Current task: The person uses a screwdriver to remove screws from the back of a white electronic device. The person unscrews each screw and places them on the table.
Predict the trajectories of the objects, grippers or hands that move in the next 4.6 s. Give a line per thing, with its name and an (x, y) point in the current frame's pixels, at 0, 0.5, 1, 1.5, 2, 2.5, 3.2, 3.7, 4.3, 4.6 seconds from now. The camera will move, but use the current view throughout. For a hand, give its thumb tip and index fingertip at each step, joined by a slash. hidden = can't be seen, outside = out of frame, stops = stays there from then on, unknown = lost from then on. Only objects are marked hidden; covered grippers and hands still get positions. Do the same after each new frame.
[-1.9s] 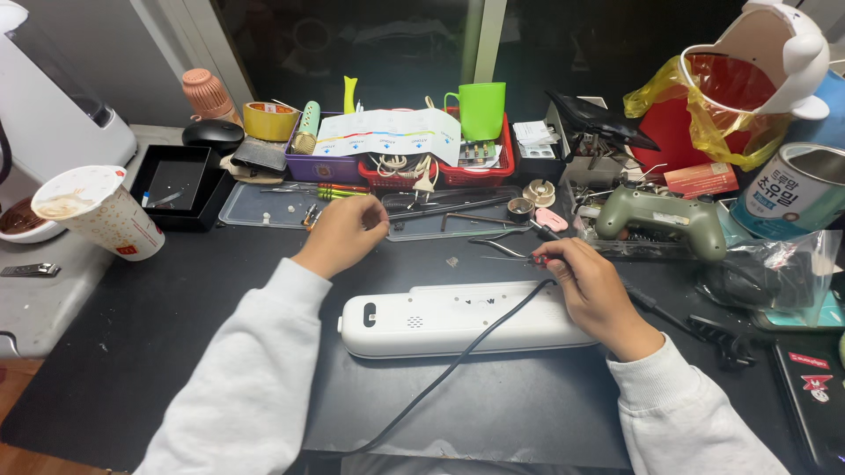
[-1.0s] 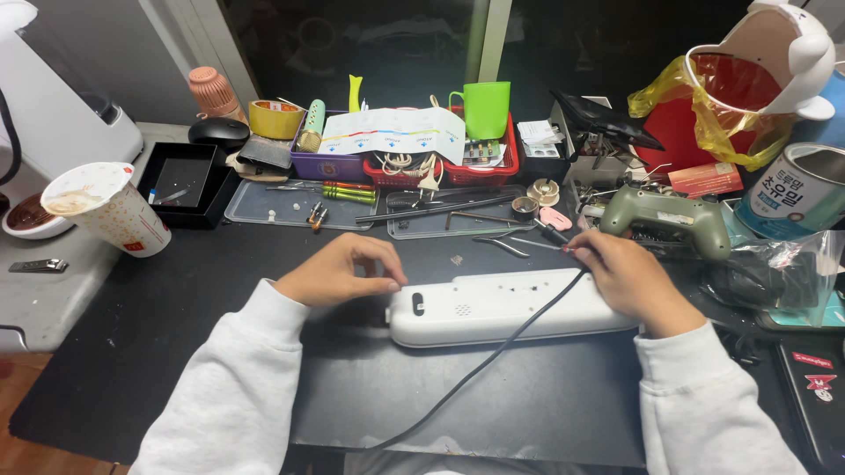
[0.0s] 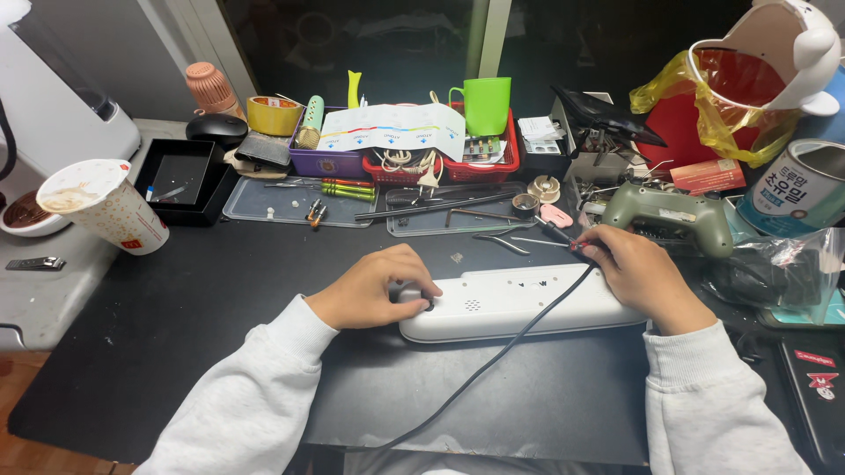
red-handled screwdriver: (578, 245) (583, 216) (475, 263) (471, 278) (469, 276) (447, 255) (440, 253) (437, 255) (437, 259) (441, 261)
left hand: (428, 302)/(438, 295) (434, 339)/(444, 281) (435, 350)/(444, 280) stops
right hand: (587, 248)/(581, 241) (578, 220)/(584, 197) (482, 265)/(487, 243) (471, 283)/(482, 261) (471, 280)/(480, 258) (441, 252)/(442, 210) (431, 269)/(453, 206) (440, 264)/(436, 219) (438, 270)/(442, 232) (449, 265)/(443, 235)

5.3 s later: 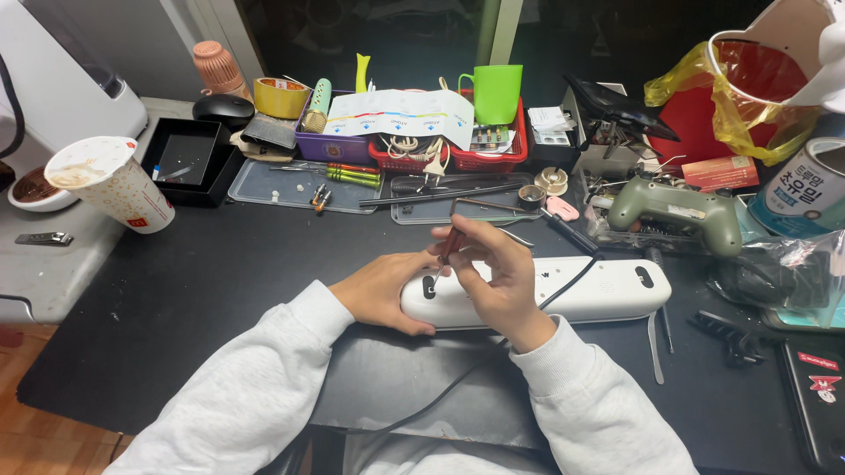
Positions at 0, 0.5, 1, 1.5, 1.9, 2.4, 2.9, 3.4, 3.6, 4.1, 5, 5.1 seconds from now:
right hand: (453, 260)/(454, 217) (460, 253)/(456, 215) (442, 261)/(455, 221) (440, 265)/(454, 224) (447, 261)/(450, 223) (437, 265)/(454, 225) (448, 255)/(443, 216) (437, 260)/(447, 222) (436, 262)/(453, 222) (433, 241)/(423, 204) (439, 237)/(405, 223) (438, 252)/(406, 237)

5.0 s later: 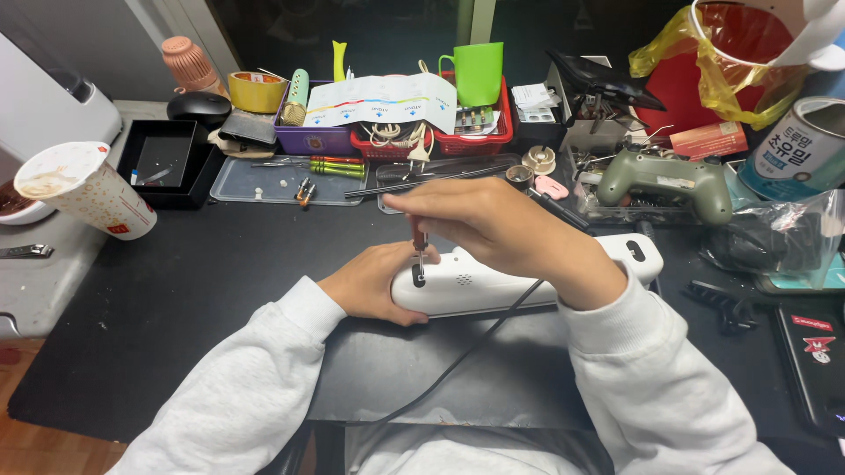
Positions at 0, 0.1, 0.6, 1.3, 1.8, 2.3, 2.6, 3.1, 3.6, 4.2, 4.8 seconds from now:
right hand: (422, 222)/(386, 209) (423, 237)/(388, 224) (412, 227)/(403, 216) (426, 237)/(399, 229) (422, 242)/(397, 219) (425, 244)/(386, 218) (421, 243)/(391, 229) (428, 247)/(385, 228) (433, 237)/(403, 227) (437, 238)/(396, 219) (424, 240)/(384, 214)

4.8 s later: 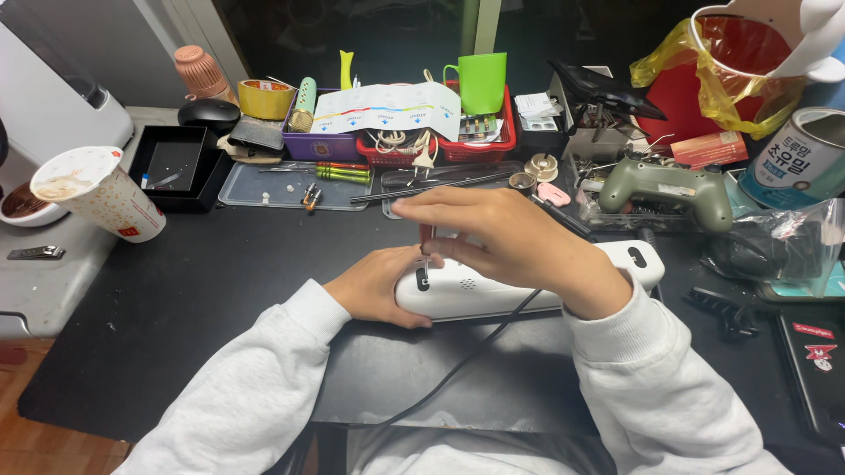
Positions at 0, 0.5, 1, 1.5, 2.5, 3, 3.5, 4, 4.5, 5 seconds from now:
left hand: (433, 324)/(439, 263) (434, 324)/(438, 264) (433, 324)/(437, 264) (434, 324)/(436, 267) (430, 287)/(438, 261) (417, 276)/(433, 263) (417, 278)/(445, 251) stops
right hand: (429, 242)/(391, 216) (428, 252)/(406, 233) (430, 245)/(395, 223) (424, 240)/(402, 226) (438, 232)/(402, 218) (432, 241)/(416, 228) (429, 240)/(417, 232) (432, 240)/(401, 217) (431, 241)/(411, 232) (433, 239)/(420, 227)

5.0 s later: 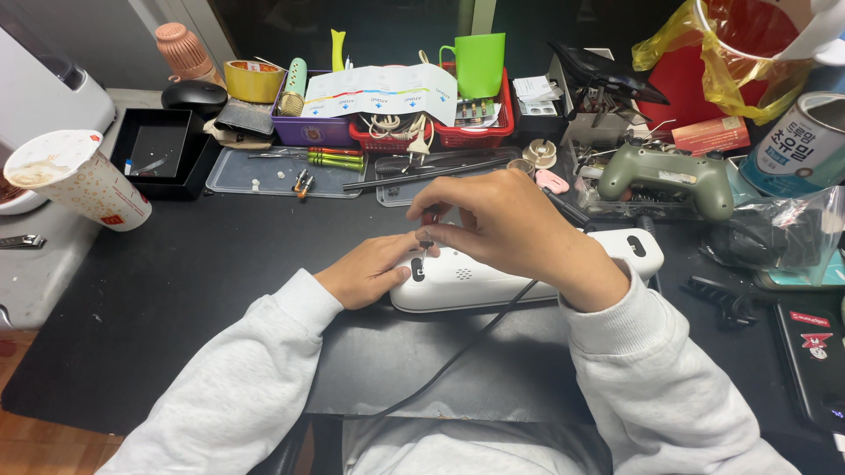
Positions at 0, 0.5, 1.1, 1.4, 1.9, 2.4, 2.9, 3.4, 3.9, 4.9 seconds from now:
red-handled screwdriver: (428, 228) (428, 228) (426, 231) (426, 231) (421, 228) (421, 230) (420, 235) (425, 230) (422, 232) (458, 190)
left hand: (411, 266)/(440, 239) (411, 269)/(440, 240) (411, 269)/(439, 236) (413, 267)/(437, 245) (412, 269)/(439, 238) (412, 267)/(434, 250) (408, 268)/(432, 240) (411, 267)/(437, 241) (412, 268)/(438, 239) (402, 240)/(422, 223)
right hand: (428, 228)/(415, 215) (421, 232)/(410, 216) (418, 245)/(414, 222) (414, 246)/(418, 222) (423, 232)/(386, 211) (409, 235)/(395, 216) (419, 238)/(387, 224) (409, 233)/(395, 220) (420, 234)/(392, 224) (450, 192)/(443, 171)

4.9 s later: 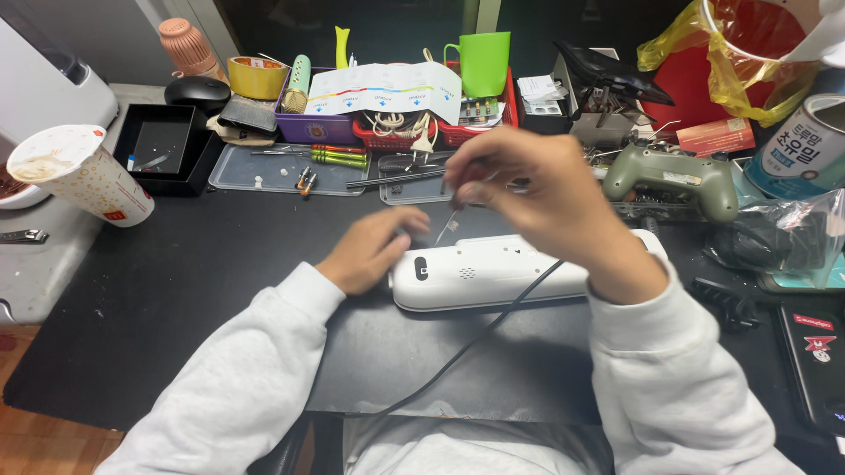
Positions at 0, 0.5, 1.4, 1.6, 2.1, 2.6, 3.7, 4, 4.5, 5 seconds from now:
red-handled screwdriver: (463, 189) (518, 152) (549, 132) (552, 132) (560, 129) (562, 128) (554, 133) (552, 135) (548, 139) (526, 161)
left hand: (405, 238)/(425, 222) (387, 198)/(381, 196) (373, 188)/(379, 182) (377, 185)/(385, 181) (387, 190)/(384, 179) (398, 188)/(399, 195) (447, 256)/(453, 261) (450, 250)/(447, 252) (460, 250)/(452, 247) (463, 252)/(462, 243)
right hand: (455, 191)/(449, 169) (518, 143)/(526, 116) (552, 117)/(570, 85) (561, 113)/(576, 84) (568, 115)/(584, 83) (570, 113)/(587, 83) (561, 118)/(575, 88) (559, 120)/(574, 90) (556, 122)/(568, 92) (532, 147)/(536, 117)

